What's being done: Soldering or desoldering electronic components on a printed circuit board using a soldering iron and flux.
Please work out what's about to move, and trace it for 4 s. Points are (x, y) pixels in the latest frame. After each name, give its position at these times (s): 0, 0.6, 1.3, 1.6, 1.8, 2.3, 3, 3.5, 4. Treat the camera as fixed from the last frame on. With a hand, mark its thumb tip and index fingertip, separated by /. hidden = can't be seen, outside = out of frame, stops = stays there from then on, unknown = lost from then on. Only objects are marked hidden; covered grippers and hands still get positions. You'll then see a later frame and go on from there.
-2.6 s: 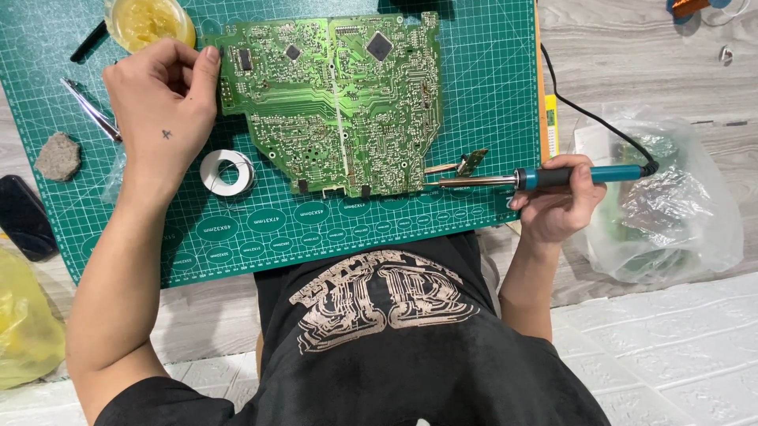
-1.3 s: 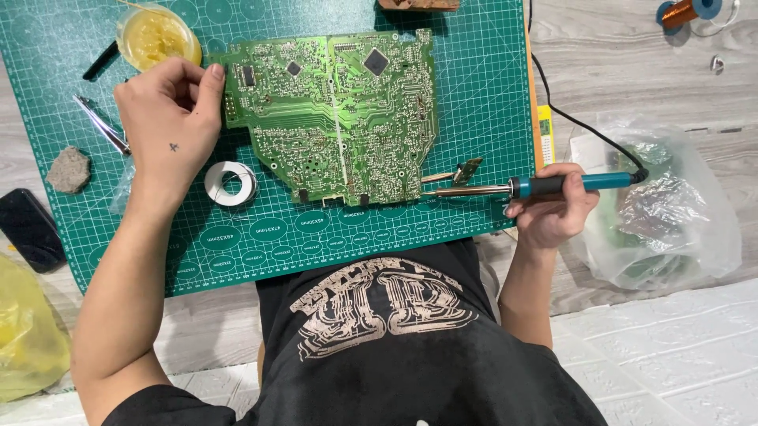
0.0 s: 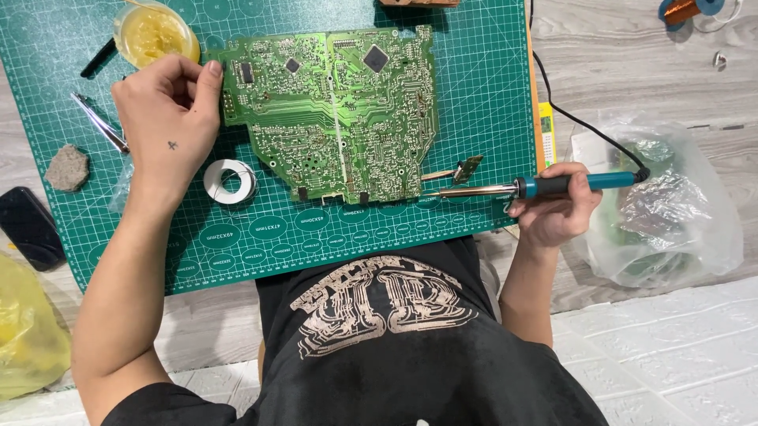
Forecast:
teal soldering iron: (532, 187) (529, 187) (532, 189) (530, 189) (530, 189) (530, 190) (531, 190) (529, 190) (541, 204)
right hand: (583, 176)/(550, 177) (579, 176)/(545, 179) (583, 178)/(552, 180) (579, 179)/(549, 182) (581, 179)/(549, 182) (580, 180)/(548, 182) (579, 180)/(548, 182) (576, 182)/(547, 183) (581, 200)/(555, 194)

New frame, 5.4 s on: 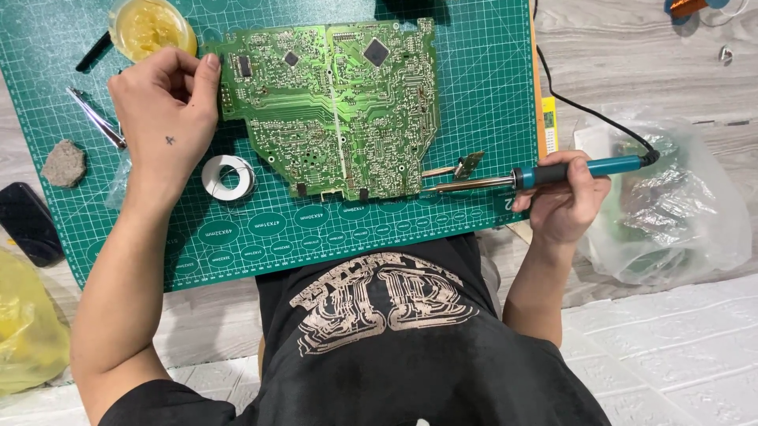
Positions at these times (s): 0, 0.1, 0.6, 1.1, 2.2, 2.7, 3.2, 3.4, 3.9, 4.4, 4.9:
teal soldering iron: (534, 175) (534, 175) (530, 175) (536, 175) (537, 180) (542, 185) (546, 190) (546, 192) (546, 194) (546, 201) (526, 173)
right hand: (580, 162)/(550, 163) (579, 162)/(548, 163) (575, 161)/(543, 163) (586, 159)/(555, 160) (580, 169)/(551, 168) (580, 174)/(553, 174) (581, 185)/(558, 180) (582, 186)/(565, 179) (584, 189)/(567, 179) (575, 198)/(551, 188) (566, 157)/(536, 159)

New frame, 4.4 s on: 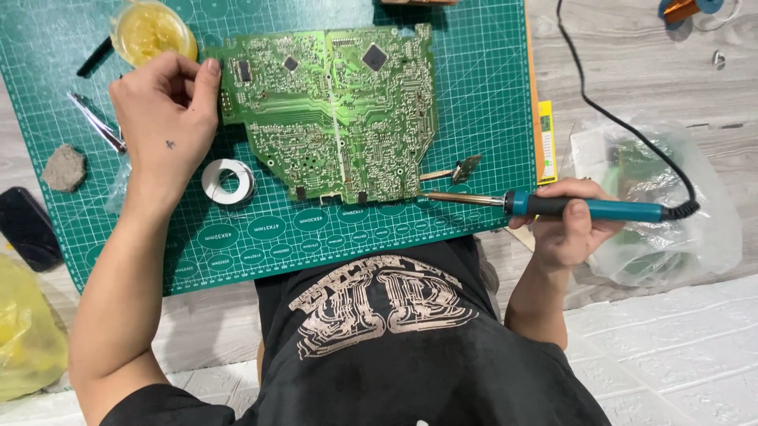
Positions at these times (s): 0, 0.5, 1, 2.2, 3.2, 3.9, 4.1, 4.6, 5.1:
teal soldering iron: (545, 206) (524, 177) (535, 190) (528, 179) (534, 249) (526, 234) (519, 231) stops
left hand: (210, 63)/(208, 86) (208, 62)/(208, 86) (211, 64)/(209, 87) (212, 62)/(209, 86) (211, 62)/(209, 88) (206, 60)/(205, 86) (198, 53)/(198, 79) stops
right hand: (573, 203)/(550, 193) (564, 162)/(534, 164) (573, 178)/(544, 180) (570, 164)/(539, 166) (545, 265)/(534, 239) (507, 242)/(528, 233) (498, 245)/(519, 230) (512, 232)/(517, 226) (510, 235)/(522, 230)

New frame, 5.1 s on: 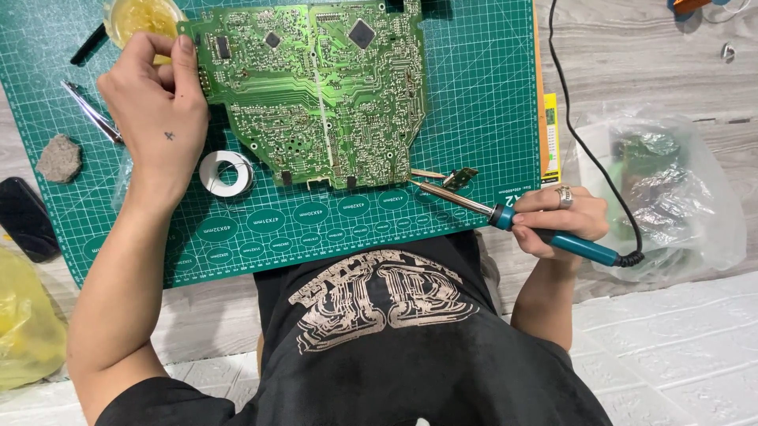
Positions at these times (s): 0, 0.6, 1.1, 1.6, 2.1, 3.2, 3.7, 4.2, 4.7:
teal soldering iron: (518, 222) (511, 234) (512, 208) (513, 207) (513, 206) (532, 228) (528, 237) (532, 208) (522, 169)
right hand: (510, 227)/(522, 222) (491, 242)/(503, 234) (514, 213)/(521, 207) (512, 211)/(518, 203) (513, 209)/(521, 202) (499, 223)/(507, 216) (494, 228)/(500, 219) (521, 210)/(525, 207) (528, 157)/(530, 157)

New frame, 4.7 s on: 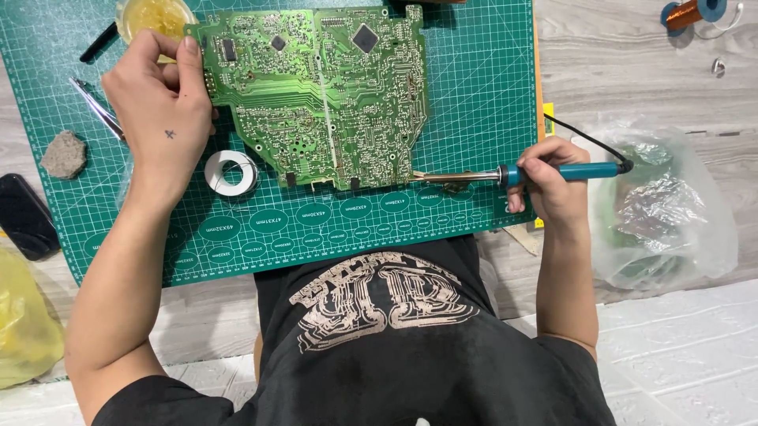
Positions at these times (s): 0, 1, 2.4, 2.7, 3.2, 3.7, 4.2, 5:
teal soldering iron: (521, 174) (544, 164) (544, 165) (547, 162) (549, 162) (546, 159) (548, 158) (538, 140)
left hand: (189, 42)/(192, 65) (188, 37)/(189, 64) (211, 57)/(193, 53) stops
right hand: (527, 162)/(529, 163) (523, 164)/(530, 156) (507, 171)/(514, 162) (509, 168)/(516, 157) (509, 169)/(515, 158) (509, 165)/(513, 156) (509, 164)/(514, 160) (491, 154)/(495, 145)

